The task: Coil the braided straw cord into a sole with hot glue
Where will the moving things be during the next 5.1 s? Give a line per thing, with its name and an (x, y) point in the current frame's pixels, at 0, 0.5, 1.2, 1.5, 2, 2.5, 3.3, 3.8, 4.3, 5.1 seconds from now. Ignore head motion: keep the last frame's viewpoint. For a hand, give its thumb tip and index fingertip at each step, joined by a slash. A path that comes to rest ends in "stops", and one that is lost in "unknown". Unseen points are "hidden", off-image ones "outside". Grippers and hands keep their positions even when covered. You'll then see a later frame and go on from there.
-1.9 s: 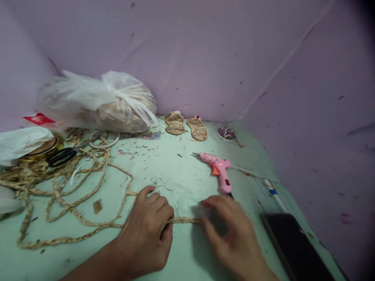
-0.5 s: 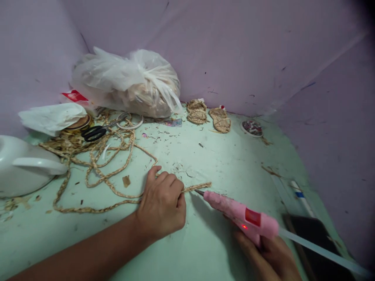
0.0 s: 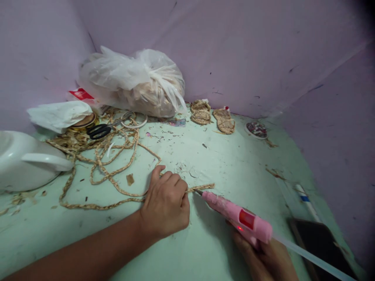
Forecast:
pink hot glue gun: (238, 216) (237, 217) (271, 187) (246, 169) (244, 174) stops
braided straw cord: (191, 189) (191, 189) (193, 190) (200, 206) (200, 205) (200, 204) (182, 202) (182, 207) (165, 203) (204, 215)
left hand: (183, 192)/(185, 196) (183, 193)/(185, 197) (183, 192)/(186, 196) (189, 205)/(190, 208) (190, 204)/(190, 208) (190, 205)/(193, 206) (164, 153)/(166, 145) (179, 184)/(171, 186) unknown
right hand: (233, 235)/(226, 210) (232, 235)/(223, 208) (266, 199)/(260, 207) (245, 173)/(244, 180) (215, 210)/(211, 201) (215, 209)/(212, 206) (217, 212)/(213, 212) (222, 214)/(216, 219) (217, 215)/(214, 218) (221, 214)/(213, 216)

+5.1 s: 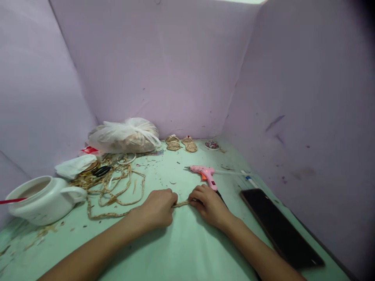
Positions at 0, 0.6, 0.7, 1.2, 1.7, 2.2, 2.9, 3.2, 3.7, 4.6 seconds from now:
braided straw cord: (182, 204) (182, 192) (183, 191) (181, 199) (180, 200) (174, 206) (173, 202) (170, 198) (176, 202) (179, 200)
left hand: (169, 207)/(174, 210) (171, 201)/(175, 205) (173, 202)/(178, 206) (168, 202)/(176, 202) (165, 206)/(172, 202) (161, 202)/(169, 203) (167, 214)/(173, 213) (165, 210)/(169, 208) (167, 206)/(173, 206) (169, 202)/(173, 197)
right hand: (194, 201)/(189, 203) (187, 195)/(185, 202) (183, 194)/(181, 203) (185, 196)/(186, 193) (188, 203)/(184, 204) (186, 208)/(178, 209) (181, 207)/(177, 197) (182, 211)/(176, 202) (186, 207)/(178, 203) (198, 205)/(185, 198)

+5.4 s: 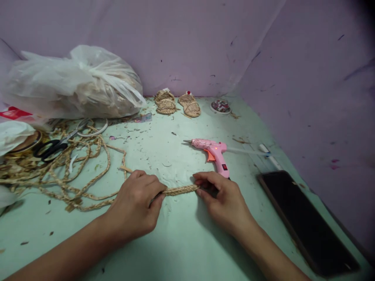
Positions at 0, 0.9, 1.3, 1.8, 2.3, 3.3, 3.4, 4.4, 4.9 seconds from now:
braided straw cord: (179, 190) (169, 192) (170, 192) (173, 192) (178, 191) (175, 190) (176, 190) (173, 190) (165, 187)
left hand: (162, 193)/(167, 195) (157, 189)/(154, 196) (161, 195)/(159, 204) (163, 201)/(162, 208) (166, 199)/(161, 209) (158, 193)/(163, 189) (163, 192)/(167, 186) (168, 190)/(169, 195) (148, 189)/(143, 201)
right hand: (200, 189)/(192, 179) (184, 191)/(179, 189) (184, 191)/(178, 190) (184, 191)/(179, 190) (193, 191)/(187, 166) (194, 191)/(187, 171) (193, 191)/(187, 170) (180, 194)/(174, 190) (186, 190)/(177, 188)

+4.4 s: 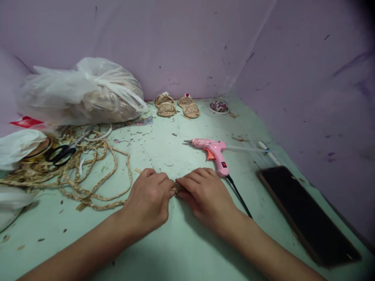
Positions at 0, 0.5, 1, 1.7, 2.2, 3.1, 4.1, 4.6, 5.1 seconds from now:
pink hot glue gun: (213, 149) (213, 149) (213, 149) (213, 149) (213, 149) (213, 149) (213, 150) (217, 152) (201, 163)
braided straw cord: (175, 188) (168, 185) (162, 188) (177, 193) (185, 191) (185, 193) (180, 187) stops
left hand: (171, 187)/(172, 193) (152, 187)/(147, 198) unknown
right hand: (182, 192)/(177, 188) (188, 187)/(179, 185) (186, 195)/(177, 195) (186, 193)/(174, 178) (208, 190)/(201, 181) (207, 188)/(197, 185) (218, 161)/(225, 164) (204, 177)/(209, 179) (196, 187)/(199, 187)

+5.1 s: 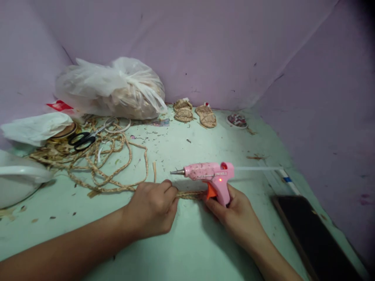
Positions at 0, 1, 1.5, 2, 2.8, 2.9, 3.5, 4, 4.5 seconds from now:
pink hot glue gun: (214, 175) (219, 173) (246, 197) (240, 204) (229, 214) (226, 211) (223, 210) (228, 211) (237, 211)
braided straw cord: (187, 195) (187, 198) (187, 196) (185, 193) (178, 195) (178, 194) (178, 194) (182, 193) (183, 192)
left hand: (175, 199)/(174, 200) (172, 190)/(174, 198) (171, 188)/(173, 197) stops
right hand: (206, 199)/(209, 199) (206, 193)/(210, 196) (238, 221)/(232, 208) unknown

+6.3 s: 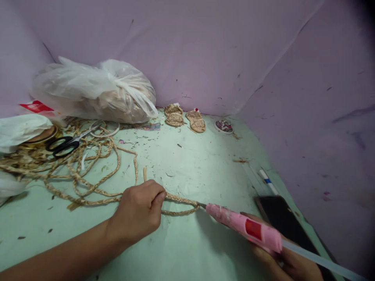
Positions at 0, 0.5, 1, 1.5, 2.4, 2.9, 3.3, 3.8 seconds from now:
pink hot glue gun: hidden (248, 231) (245, 229) (246, 231) (214, 161) stops
left hand: (161, 193)/(163, 200) (161, 193)/(164, 200) (161, 194)/(164, 201) (161, 195)/(163, 202) (162, 200)/(164, 205) (163, 201)/(165, 205) (163, 203)/(165, 207) (163, 204)/(166, 210)

